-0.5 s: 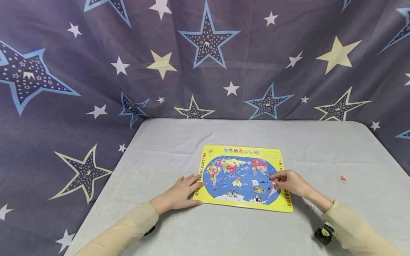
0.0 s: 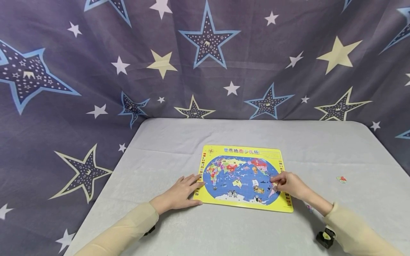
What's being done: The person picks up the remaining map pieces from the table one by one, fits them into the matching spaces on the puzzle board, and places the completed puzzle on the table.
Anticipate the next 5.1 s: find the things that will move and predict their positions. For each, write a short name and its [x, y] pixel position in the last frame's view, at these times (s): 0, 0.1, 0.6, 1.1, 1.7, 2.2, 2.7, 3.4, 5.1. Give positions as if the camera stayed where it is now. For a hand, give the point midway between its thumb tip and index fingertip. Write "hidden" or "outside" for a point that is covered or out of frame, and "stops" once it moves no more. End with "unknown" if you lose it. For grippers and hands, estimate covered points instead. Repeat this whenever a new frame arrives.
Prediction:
right hand: [268, 183] [268, 184] [269, 184] [277, 186] [286, 192] [292, 200] [298, 205] [303, 208] [301, 208]

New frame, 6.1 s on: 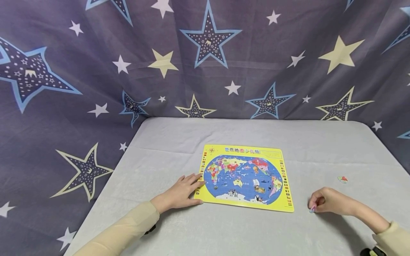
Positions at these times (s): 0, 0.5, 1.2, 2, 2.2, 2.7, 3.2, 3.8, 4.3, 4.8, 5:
pink and white map puzzle piece: [313, 208] [313, 207] [305, 201] [287, 191] [282, 189] [273, 185] [265, 182] [252, 179] [241, 177] [231, 177] [228, 177]
right hand: [306, 210] [306, 208] [299, 202] [281, 191] [278, 189] [269, 184] [261, 180] [246, 176] [235, 175] [225, 174] [222, 174]

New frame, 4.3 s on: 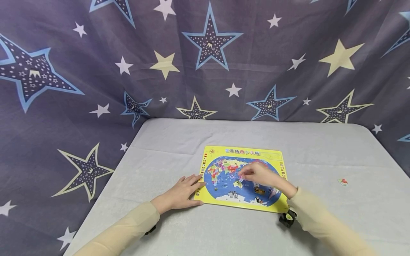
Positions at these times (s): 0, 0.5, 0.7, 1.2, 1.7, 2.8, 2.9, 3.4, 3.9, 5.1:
pink and white map puzzle piece: [242, 178] [231, 178] [228, 178] [220, 179] [217, 179] [214, 182] stops
right hand: [235, 176] [226, 175] [223, 175] [216, 176] [212, 177] [209, 179] stops

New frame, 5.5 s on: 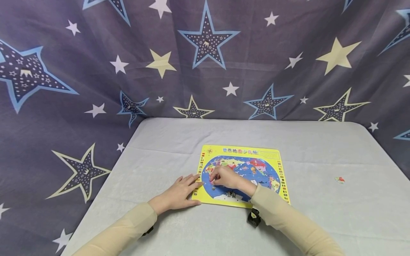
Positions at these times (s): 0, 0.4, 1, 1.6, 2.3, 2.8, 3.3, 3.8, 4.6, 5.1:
right hand: [207, 181] [207, 181] [216, 178] [232, 175] [257, 173] [278, 172] [297, 173] [314, 174] [330, 178] [334, 179]

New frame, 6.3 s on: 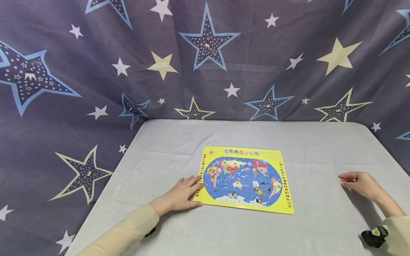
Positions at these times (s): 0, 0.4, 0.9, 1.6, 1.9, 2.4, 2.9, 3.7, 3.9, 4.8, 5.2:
red and green map puzzle piece: [342, 181] [341, 181] [341, 181] [332, 176] [322, 174] [302, 168] [287, 165] [267, 161] [261, 161] [238, 163] [231, 166]
right hand: [335, 180] [334, 180] [334, 180] [326, 174] [318, 171] [298, 167] [283, 162] [261, 159] [256, 158] [233, 162] [226, 165]

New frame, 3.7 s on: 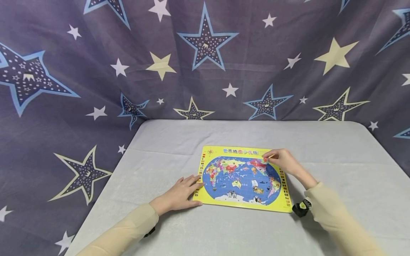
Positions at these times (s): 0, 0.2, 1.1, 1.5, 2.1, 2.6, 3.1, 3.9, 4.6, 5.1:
red and green map puzzle piece: [265, 160] [260, 160] [237, 163] [230, 166] [221, 169] [216, 171] [213, 173] stops
right hand: [260, 158] [255, 158] [232, 161] [225, 164] [216, 167] [212, 170] [208, 172] [207, 174] stops

